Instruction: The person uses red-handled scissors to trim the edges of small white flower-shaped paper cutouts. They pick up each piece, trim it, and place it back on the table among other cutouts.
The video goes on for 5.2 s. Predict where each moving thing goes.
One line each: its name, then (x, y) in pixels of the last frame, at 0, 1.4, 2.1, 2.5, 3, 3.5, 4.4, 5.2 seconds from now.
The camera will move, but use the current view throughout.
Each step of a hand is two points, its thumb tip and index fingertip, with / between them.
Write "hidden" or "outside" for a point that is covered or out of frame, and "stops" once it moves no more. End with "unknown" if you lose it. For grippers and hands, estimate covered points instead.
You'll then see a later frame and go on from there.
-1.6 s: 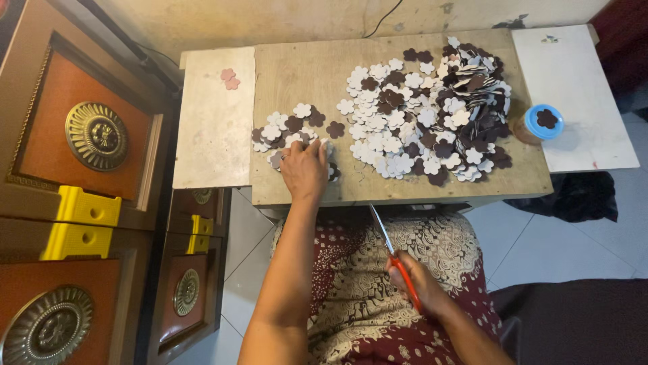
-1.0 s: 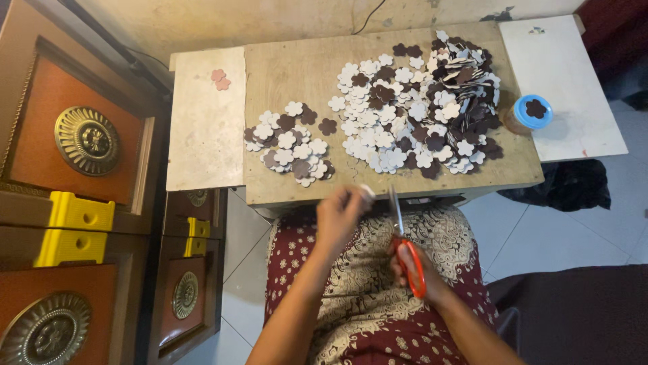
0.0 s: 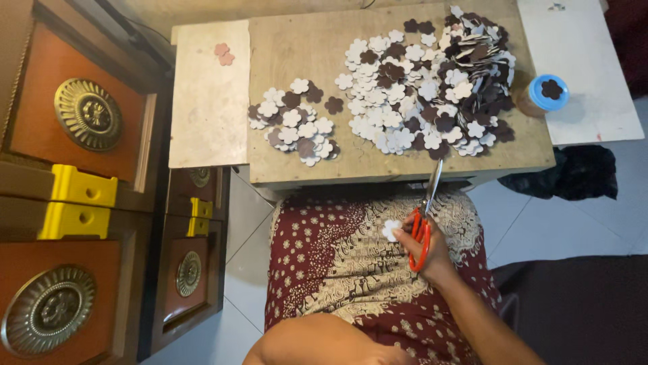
red-handled scissors: (423, 215) (401, 254) stops
white paper flower cutout: (392, 230) (374, 221) (375, 224) (377, 225) (373, 223) (367, 219) (376, 223) (368, 218)
right hand: (396, 234)/(407, 225) (402, 273)/(384, 256) (403, 272)/(387, 258) (405, 274)/(389, 249) (409, 278)/(395, 271) (408, 276)/(397, 276) (409, 277)/(389, 262) (409, 279)/(397, 276)

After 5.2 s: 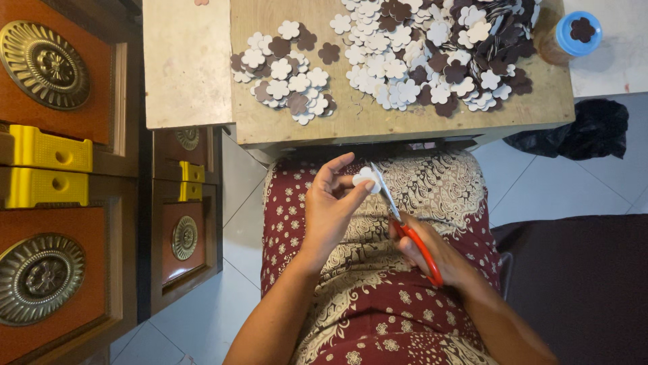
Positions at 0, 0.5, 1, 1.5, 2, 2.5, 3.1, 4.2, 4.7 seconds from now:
white paper flower cutout: (367, 180) (365, 179) (373, 181) (398, 188) (399, 190) (390, 190) (385, 197) (370, 188) (374, 191)
left hand: (369, 185)/(352, 157) (358, 177)/(340, 152) (369, 182)/(359, 161) (388, 191)/(385, 188) (392, 195)/(387, 195) (384, 187)/(380, 181) (388, 195)/(383, 183) (376, 188)/(365, 167) (381, 192)/(371, 172)
right hand: (408, 242)/(395, 239) (402, 244)/(399, 247) (406, 241)/(392, 237) (419, 241)/(390, 229) (417, 240)/(392, 228) (414, 244)/(394, 232) (412, 244)/(391, 214) (410, 243)/(394, 238) (410, 243)/(389, 225)

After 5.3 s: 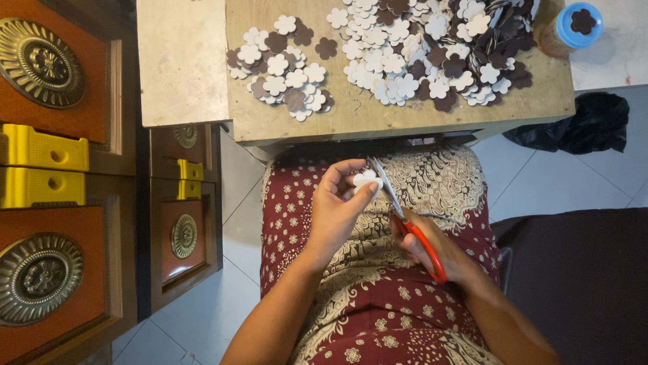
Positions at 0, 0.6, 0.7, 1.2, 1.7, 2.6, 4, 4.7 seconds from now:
white paper flower cutout: (368, 182) (370, 179) (370, 179) (367, 178) (371, 183) (373, 178) (389, 191) (384, 195)
left hand: (372, 186)/(362, 164) (373, 183)/(360, 163) (374, 183)/(361, 163) (373, 184)/(353, 155) (371, 187)/(331, 140) (372, 181)/(354, 147) (385, 186)/(384, 182) (383, 189)/(381, 182)
right hand: (411, 240)/(398, 237) (407, 241)/(391, 231) (408, 241)/(390, 229) (408, 242)/(393, 235) (407, 243)/(392, 231) (409, 241)/(394, 238) (412, 241)/(390, 221) (412, 243)/(388, 212)

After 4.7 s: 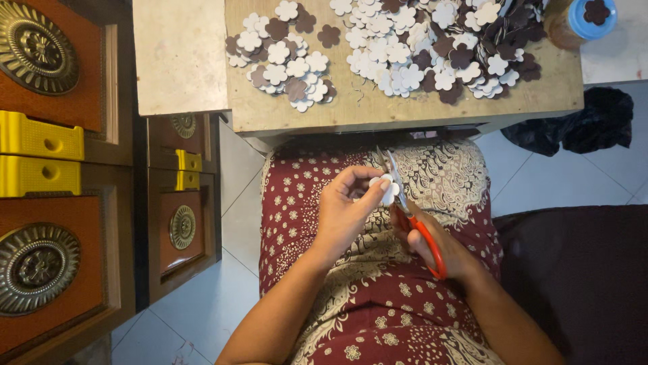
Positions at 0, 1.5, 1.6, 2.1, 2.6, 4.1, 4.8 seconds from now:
white paper flower cutout: (386, 189) (373, 179) (374, 179) (372, 177) (370, 172) (369, 170) (392, 179)
left hand: (384, 183)/(383, 176) (381, 182)/(372, 160) (382, 183)/(372, 160) (379, 182)/(369, 158) (374, 178)/(362, 155) (362, 169)/(348, 146) (387, 182)/(384, 173)
right hand: (413, 238)/(389, 206) (410, 235)/(387, 214) (409, 235)/(388, 219) (413, 235)/(393, 225) (410, 235)/(394, 227) (407, 236)/(401, 237) (421, 231)/(389, 218)

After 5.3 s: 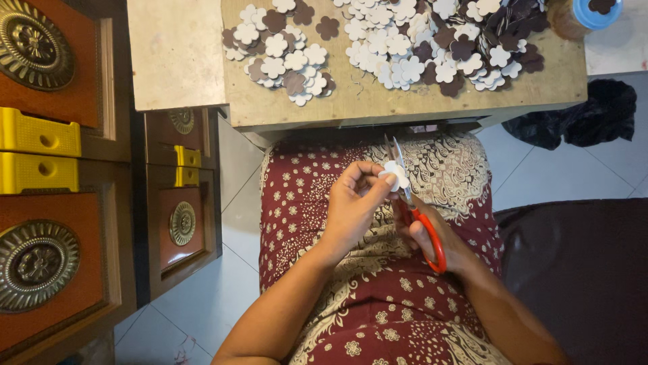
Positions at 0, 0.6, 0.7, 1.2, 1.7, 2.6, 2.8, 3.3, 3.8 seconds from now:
white paper flower cutout: (394, 175) (389, 182) (388, 183) (382, 181) (368, 176) (371, 169) stops
left hand: (387, 179)/(384, 173) (388, 177)/(384, 171) (387, 177)/(383, 171) (379, 174)/(377, 166) (370, 170)/(364, 156) (376, 174)/(370, 151) (375, 174)/(363, 149) (375, 175)/(363, 157) (368, 168)/(360, 155)
right hand: (418, 227)/(391, 210) (414, 230)/(391, 193) (415, 230)/(391, 196) (415, 231)/(398, 225) (412, 231)/(401, 230) (405, 227)/(387, 212) (406, 228)/(387, 213) (407, 229)/(392, 217) (404, 230)/(395, 225)

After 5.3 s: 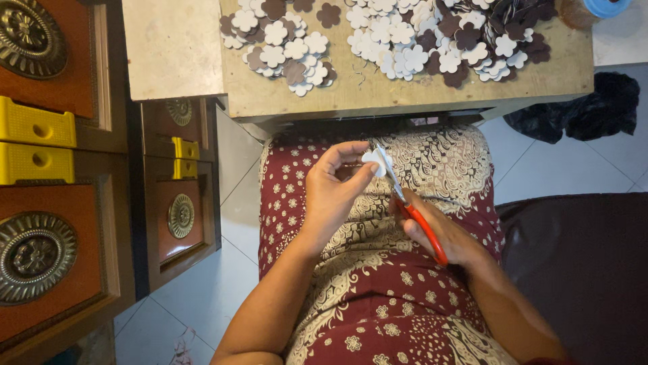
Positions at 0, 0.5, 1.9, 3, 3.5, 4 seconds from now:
white paper flower cutout: (377, 162) (376, 161) (391, 171) (392, 174) (382, 172) (383, 178)
left hand: (374, 166)/(367, 147) (374, 165)/(367, 147) (387, 170)/(386, 163) (387, 171)/(383, 170) (380, 169)/(380, 162) (384, 172)/(384, 170)
right hand: (410, 226)/(393, 210) (409, 225)/(395, 205) (419, 222)/(388, 198) (418, 227)/(392, 191) (415, 224)/(396, 209) (416, 226)/(392, 197)

